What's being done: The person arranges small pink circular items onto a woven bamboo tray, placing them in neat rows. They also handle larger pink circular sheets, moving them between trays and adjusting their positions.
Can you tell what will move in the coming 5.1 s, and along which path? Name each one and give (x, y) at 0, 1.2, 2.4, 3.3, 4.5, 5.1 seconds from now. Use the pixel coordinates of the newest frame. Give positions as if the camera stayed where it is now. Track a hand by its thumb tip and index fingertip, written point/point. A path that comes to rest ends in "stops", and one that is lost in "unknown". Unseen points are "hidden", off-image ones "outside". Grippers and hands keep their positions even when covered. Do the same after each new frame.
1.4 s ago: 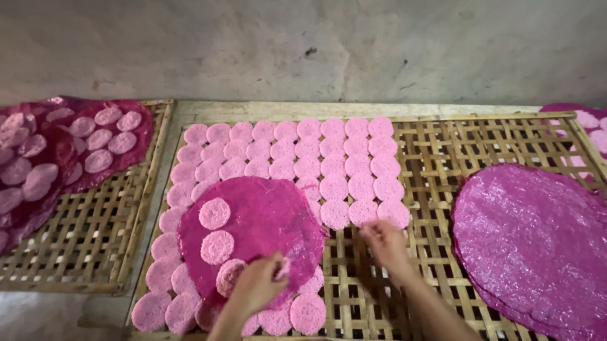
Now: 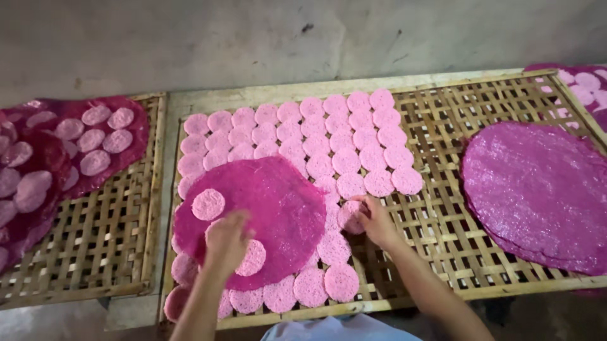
magenta round mesh sheet: (252, 220) (252, 220) (260, 232) (272, 228) (265, 234) (297, 230)
pink round cracker: (208, 204) (208, 204) (208, 204) (208, 204) (376, 209) (372, 207)
pink round cracker: (216, 232) (359, 253) (360, 246) stops
pink round cracker: (249, 257) (229, 247) (372, 289) (370, 279) stops
left hand: (239, 231)/(241, 217) (224, 250)/(210, 229) (295, 277)/(289, 267) (200, 230)/(196, 227) (212, 235)/(213, 237) (316, 230)/(312, 224)
right hand: (357, 215)/(356, 201) (368, 254)/(364, 241) (387, 289)/(384, 275) (249, 244)/(247, 233) (389, 209)/(388, 199) (382, 229)/(380, 202)

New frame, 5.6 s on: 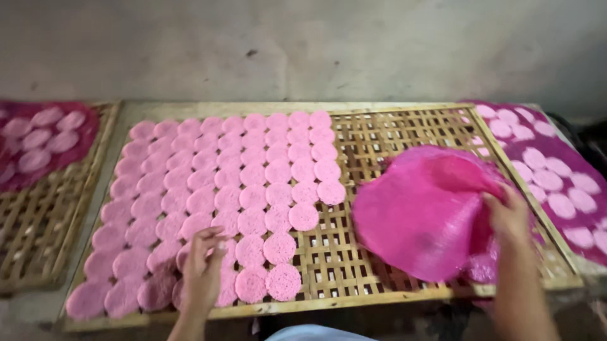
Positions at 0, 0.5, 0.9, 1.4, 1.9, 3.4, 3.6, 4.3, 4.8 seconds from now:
magenta round mesh sheet: (427, 216) (429, 197) hidden hidden hidden hidden hidden hidden hidden
left hand: (222, 243)/(222, 233) (118, 295)/(110, 286) outside outside outside outside outside outside outside
right hand: (482, 190)/(485, 175) (429, 191)/(439, 179) (167, 229)/(174, 211) (104, 210)/(106, 198) outside outside outside outside outside

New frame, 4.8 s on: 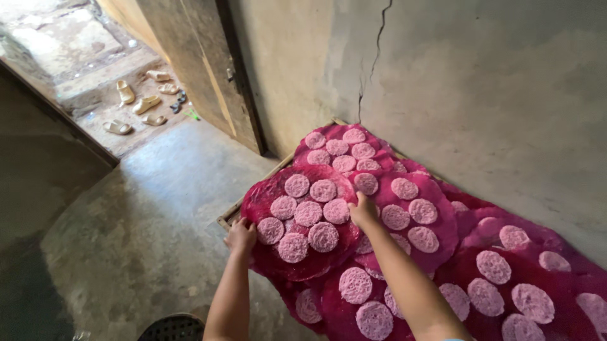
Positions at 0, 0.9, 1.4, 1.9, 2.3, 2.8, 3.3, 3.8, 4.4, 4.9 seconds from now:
dark red round mesh sheet: (302, 222) (398, 263) outside outside outside outside stops
pink round cracker: (323, 190) (429, 224) outside outside outside outside outside hidden hidden hidden
pink round cracker: (297, 186) (397, 208) outside outside outside outside outside outside outside hidden
pink round cracker: (336, 211) (438, 263) outside hidden outside outside outside outside outside outside
pink round cracker: (322, 237) (415, 298) outside outside outside outside stops
pink round cracker: (308, 213) (404, 259) outside outside outside outside hidden hidden hidden hidden
pink round cracker: (284, 207) (375, 230) outside outside outside outside stops
pink round cracker: (270, 230) (352, 251) outside outside outside outside stops
pink round cracker: (293, 247) (373, 294) outside outside outside outside stops
left hand: (254, 221)/(246, 218) (335, 230)/(336, 223) outside outside outside outside outside outside outside outside
right hand: (348, 202)/(359, 190) (464, 264)/(470, 259) outside unknown

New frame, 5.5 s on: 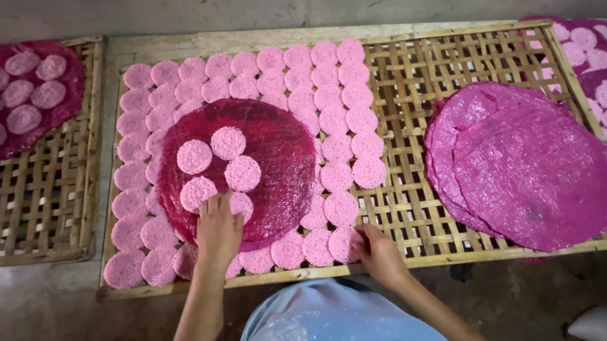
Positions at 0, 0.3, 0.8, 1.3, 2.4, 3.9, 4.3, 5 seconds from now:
pink round cracker: (238, 207) (247, 219) (363, 207) (370, 205) (370, 202) hidden hidden hidden
pink round cracker: (243, 173) (243, 173) (245, 173) (303, 185) (378, 237) hidden hidden hidden
pink round cracker: (228, 143) (228, 143) (228, 143) (228, 143) (245, 140) hidden hidden (376, 54)
pink round cracker: (194, 156) (194, 156) (194, 156) (194, 156) (194, 156) (397, 48) (407, 49) (413, 39)
left hand: (241, 214)/(227, 193) (249, 223)/(245, 219) (248, 168)/(229, 148) (301, 203)/(300, 188) (249, 143)/(242, 142) (397, 46)/(397, 44) (400, 54)/(397, 45) (209, 174)/(194, 169)
right hand: (356, 244)/(359, 231) (357, 235)/(361, 219) (371, 209)/(372, 199) (366, 204)/(361, 197) (374, 224)/(378, 211) (407, 45)/(401, 41) (413, 47)/(415, 39) (391, 60)/(388, 50)

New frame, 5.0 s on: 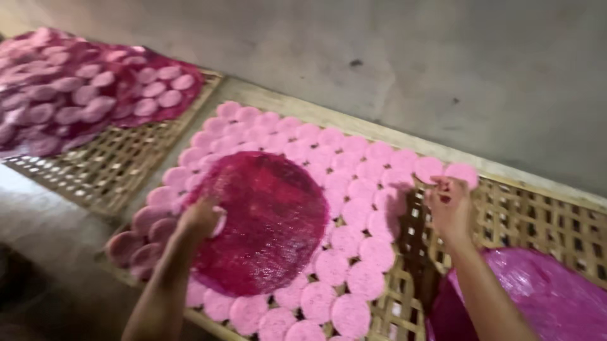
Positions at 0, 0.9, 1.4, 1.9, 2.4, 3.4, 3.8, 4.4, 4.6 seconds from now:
stack of magenta round sheets: (526, 301) (526, 301) (526, 301) (526, 301) (526, 301) (526, 301) (526, 301) outside outside
dark red round mesh sheet: (258, 223) (258, 223) (258, 223) (258, 223) (251, 231) outside outside outside outside
pink round cracker: (217, 221) (422, 205) (425, 199) stops
left hand: (223, 209)/(217, 199) (411, 202)/(411, 193) (419, 188)/(419, 178) (371, 201)/(373, 191) (316, 236)/(313, 213) (479, 322)/(476, 280) outside/(512, 319) (491, 313)/(487, 269) (487, 319)/(492, 272)
right hand: (432, 191)/(432, 180) (432, 208)/(430, 200) (461, 186)/(468, 186) (476, 177)/(481, 170) (413, 189)/(411, 184) outside outside outside outside

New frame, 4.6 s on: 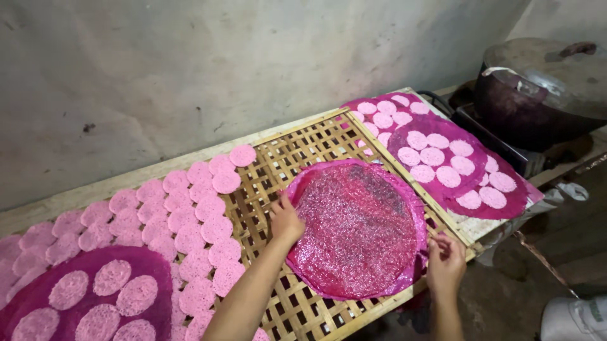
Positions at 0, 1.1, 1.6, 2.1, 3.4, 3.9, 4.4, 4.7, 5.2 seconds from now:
stack of magenta round sheets: (357, 230) (160, 202) outside outside outside stops
dark red round mesh sheet: (354, 229) (139, 207) outside outside outside stops
pink round cracker: (138, 295) (138, 295) (138, 295) (124, 301) (240, 175) (244, 171) stops
pink round cracker: (113, 277) (113, 277) (113, 277) (113, 277) (154, 243) (217, 180) (231, 202) (221, 199) (222, 197)
pink round cracker: (69, 290) (69, 290) (69, 290) (69, 290) (69, 290) (69, 290) (69, 290) (64, 296) (156, 238)
left hand: (302, 223)/(283, 195) (142, 165)/(146, 146) outside outside (148, 243)/(144, 237) (219, 185)/(210, 181) (153, 231)/(146, 223) (60, 305)/(30, 306) (147, 249)/(138, 240)
right hand: (432, 241)/(437, 239) (377, 228)/(377, 225) unknown

